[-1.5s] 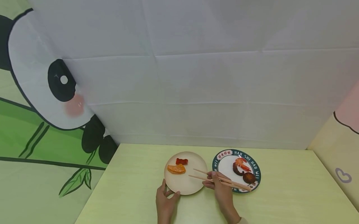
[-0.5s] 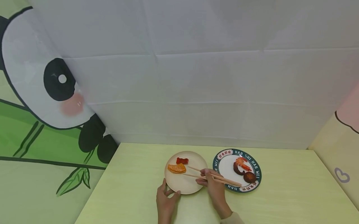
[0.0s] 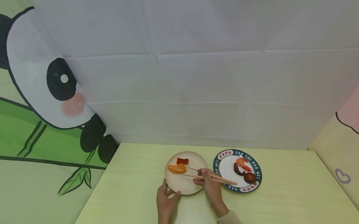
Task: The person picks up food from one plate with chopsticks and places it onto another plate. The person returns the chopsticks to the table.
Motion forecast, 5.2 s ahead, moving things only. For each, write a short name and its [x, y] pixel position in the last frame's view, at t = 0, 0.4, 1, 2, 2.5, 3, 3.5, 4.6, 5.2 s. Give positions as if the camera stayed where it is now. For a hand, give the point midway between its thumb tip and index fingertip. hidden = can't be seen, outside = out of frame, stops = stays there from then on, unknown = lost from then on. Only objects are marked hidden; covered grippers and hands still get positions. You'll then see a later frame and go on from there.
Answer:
pair of wooden chopsticks: [208, 177] [206, 176] [204, 174] [202, 172] [203, 172] [205, 173] [207, 174] [215, 174] [220, 174]
orange chicken wing: [177, 169] [177, 169] [177, 169] [178, 168] [178, 168] [179, 168] [180, 168] [187, 165] [190, 165]
right hand: [195, 169] [194, 168] [192, 166] [190, 166] [191, 167] [192, 167] [195, 167] [203, 167] [207, 167]

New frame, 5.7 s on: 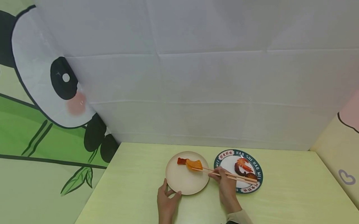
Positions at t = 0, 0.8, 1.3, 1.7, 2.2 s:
pair of wooden chopsticks: [224, 174] [230, 176] [233, 177] [236, 176] [240, 177]
orange chicken wing: [194, 164] [198, 165] [202, 164] [204, 163] [207, 163]
right hand: [212, 167] [217, 167] [221, 167] [224, 166] [229, 165]

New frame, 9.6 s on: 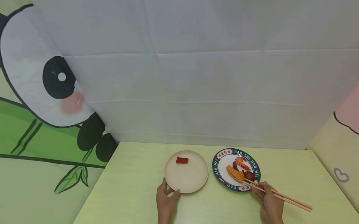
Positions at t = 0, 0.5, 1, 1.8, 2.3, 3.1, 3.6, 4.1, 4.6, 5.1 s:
pair of wooden chopsticks: [273, 193] [273, 193] [278, 194] [286, 196] [282, 194] [268, 188] [261, 185] [254, 182] [248, 181] [240, 177]
right hand: [256, 180] [257, 181] [260, 182] [267, 182] [262, 178] [251, 173] [244, 171] [236, 170] [231, 169] [224, 167]

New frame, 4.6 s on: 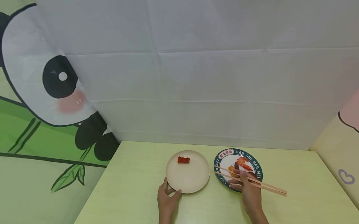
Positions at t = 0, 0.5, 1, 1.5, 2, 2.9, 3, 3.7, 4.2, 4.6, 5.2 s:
pair of wooden chopsticks: [251, 182] [243, 178] [236, 176] [231, 174] [228, 173] [222, 170] [221, 170] [218, 168] [216, 168] [213, 166] [210, 164]
right hand: [233, 170] [226, 167] [220, 166] [216, 165] [212, 165] [206, 162] [206, 162] [203, 161] [200, 161] [199, 160] [197, 160]

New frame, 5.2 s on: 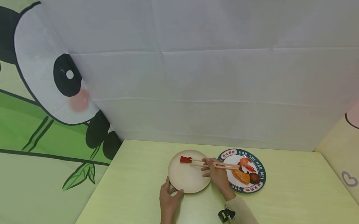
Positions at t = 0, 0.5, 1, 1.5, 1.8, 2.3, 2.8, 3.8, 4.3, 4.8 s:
pair of wooden chopsticks: [213, 164] [211, 163] [210, 163] [210, 163] [209, 163] [209, 163] [211, 163] [217, 166] [220, 167] [223, 169]
red meat piece: [186, 159] [186, 159] [187, 158] [188, 157] [188, 156] [189, 157] [189, 158] [191, 161] [192, 163] [193, 163]
right hand: [199, 160] [198, 159] [197, 158] [196, 159] [196, 158] [196, 158] [197, 159] [203, 160] [205, 162] [207, 163]

